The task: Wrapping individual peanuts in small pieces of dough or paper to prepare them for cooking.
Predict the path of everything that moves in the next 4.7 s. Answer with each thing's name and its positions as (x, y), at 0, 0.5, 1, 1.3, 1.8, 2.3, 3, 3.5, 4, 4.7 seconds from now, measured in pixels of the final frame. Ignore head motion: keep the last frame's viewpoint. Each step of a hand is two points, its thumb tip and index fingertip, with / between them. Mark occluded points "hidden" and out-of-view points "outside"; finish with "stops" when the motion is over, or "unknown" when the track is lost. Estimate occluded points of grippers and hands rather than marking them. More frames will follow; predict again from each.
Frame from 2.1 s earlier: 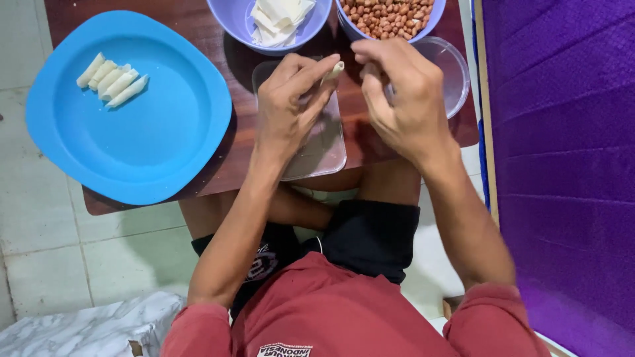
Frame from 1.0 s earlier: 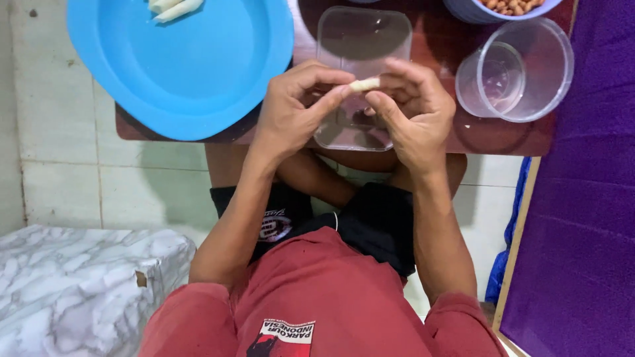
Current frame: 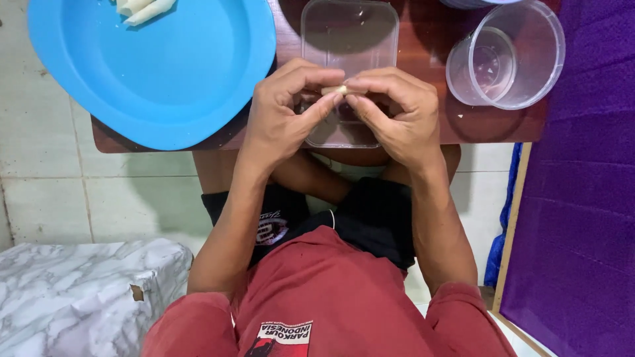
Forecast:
rolled dough wrapper: (337, 90) (299, 88) (155, 36) (153, 29) (147, 23) (143, 25) (147, 22) (175, 30) stops
left hand: (339, 99)/(342, 78) (301, 98)/(305, 71) (132, 40)/(117, 27) (143, 35)/(113, 23) (142, 31)/(125, 32) (143, 34)/(122, 26) (142, 37)/(115, 23) (156, 43)/(129, 29) outside outside
right hand: (351, 100)/(350, 86) (312, 86)/(310, 78) (161, 25)/(168, 22) (166, 21)/(160, 15) (160, 17)/(167, 19) (156, 16)/(161, 17) (171, 23)/(165, 16) (280, 5)/outside (369, 48)/(367, 32) (377, 33)/(381, 7)

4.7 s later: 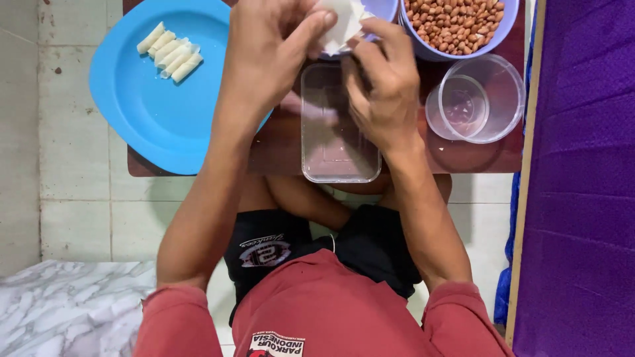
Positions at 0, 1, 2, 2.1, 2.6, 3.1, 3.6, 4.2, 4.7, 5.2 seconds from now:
flat square dough wrapper: (337, 22) (350, 117) (348, 121) (350, 121) (348, 114) (346, 120) (347, 121) (343, 116) (346, 115) (349, 119)
left hand: (327, 20)/(324, 33) (347, 112)/(351, 110) (341, 117)/(349, 115) (344, 118)/(346, 122) (339, 117)/(344, 113) (344, 119)/(349, 120) (338, 97)/(343, 120) (327, 100)/(344, 102) (342, 120)/(341, 119) (357, 128)/(356, 119)
right hand: (348, 60)/(348, 40) (352, 106)/(356, 97) (359, 116)/(358, 119) (357, 117)/(358, 113) (353, 114)/(358, 109) (353, 105)/(350, 101) (358, 108)/(353, 122) (361, 109)/(354, 109) (352, 121)/(369, 87) (361, 105)/(361, 107)

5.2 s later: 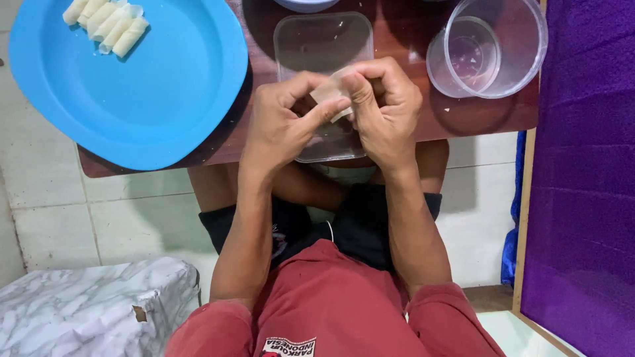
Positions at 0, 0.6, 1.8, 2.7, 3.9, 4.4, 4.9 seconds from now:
left hand: (344, 106)/(342, 95) (332, 91)/(340, 92) (284, 73)/(310, 49) (329, 94)/(333, 74) (331, 96)/(335, 95) (337, 101)/(323, 117) (335, 87)/(324, 114)
right hand: (345, 79)/(346, 81) (347, 81)/(350, 83) (346, 106)/(345, 94) (342, 93)/(343, 67) (350, 81)/(347, 78) (345, 88)/(348, 89) (343, 85)/(338, 102)

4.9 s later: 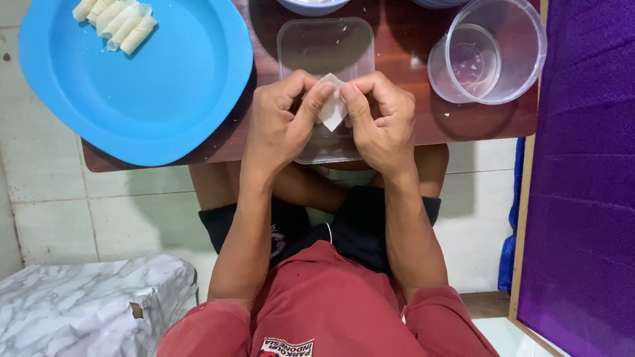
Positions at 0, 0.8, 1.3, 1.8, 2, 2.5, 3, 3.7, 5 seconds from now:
flat square dough wrapper: (332, 102) (334, 100) (341, 91) (329, 79) (331, 108) (328, 118) (324, 107) (335, 96) (316, 103)
left hand: (335, 85)/(324, 112) (328, 90)/(318, 120) (335, 101)/(332, 110) (282, 87)/(323, 78) (331, 107)/(329, 101) (327, 110)/(335, 102) (332, 107)/(328, 94) (318, 98)/(320, 91) (300, 92)/(317, 86)
right hand: (343, 84)/(338, 101) (348, 80)/(341, 89) (356, 81)/(355, 87) (347, 109)/(348, 96) (344, 120)/(350, 115) (337, 109)/(346, 76) (332, 103)/(333, 103) (349, 92)/(351, 87) (338, 102)/(338, 88)

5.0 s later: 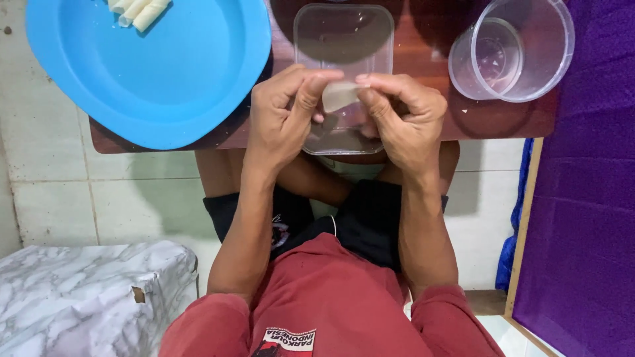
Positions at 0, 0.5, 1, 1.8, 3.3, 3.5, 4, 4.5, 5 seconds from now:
flat square dough wrapper: (340, 95) (350, 105) (350, 95) (352, 100) (366, 82) (355, 99) (370, 83) (368, 91) (365, 88)
left hand: (326, 82)/(342, 78) (349, 95)/(349, 90) (341, 91)/(348, 74) (343, 92)/(348, 94) (351, 113)/(341, 67) (349, 109)/(349, 101) (336, 104)/(338, 91) (351, 125)/(355, 95) (358, 130)/(358, 95)
right hand: (362, 95)/(362, 81) (362, 96)/(380, 67) (366, 91)/(383, 67) (364, 93)/(367, 96) (371, 98)/(374, 83) (363, 111)/(367, 103) (386, 92)/(386, 81) (361, 138)/(360, 87) (371, 131)/(372, 73)

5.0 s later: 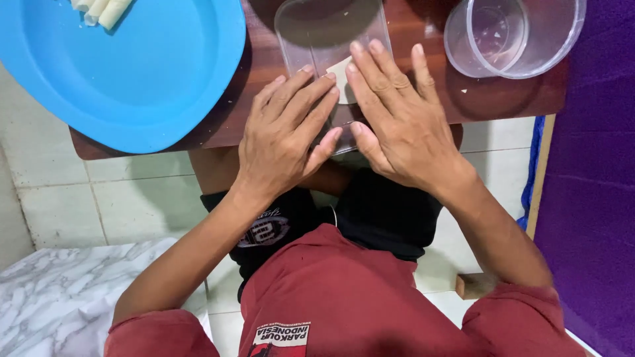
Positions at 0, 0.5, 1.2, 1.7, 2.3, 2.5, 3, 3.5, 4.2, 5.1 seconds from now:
flat square dough wrapper: (343, 80) (339, 79) (338, 81) (347, 77) (340, 89) (348, 88) (341, 85) (350, 92) (340, 89) (335, 68)
left hand: (340, 125)/(336, 88) (339, 124)/(336, 81) (334, 120)/(334, 84) (347, 133)/(349, 77) (329, 135)/(326, 71) (335, 135)/(346, 75) (326, 125)/(335, 73) (332, 115)/(337, 81) (339, 83)/(339, 75) (330, 59)/(336, 68)
right hand: (354, 125)/(350, 63) (352, 126)/(343, 71) (350, 126)/(346, 73) (360, 129)/(356, 87) (359, 135)/(353, 93) (359, 134)/(353, 94) (347, 128)/(343, 73) (362, 112)/(356, 86) (353, 84)/(349, 69) (350, 88)/(366, 37)

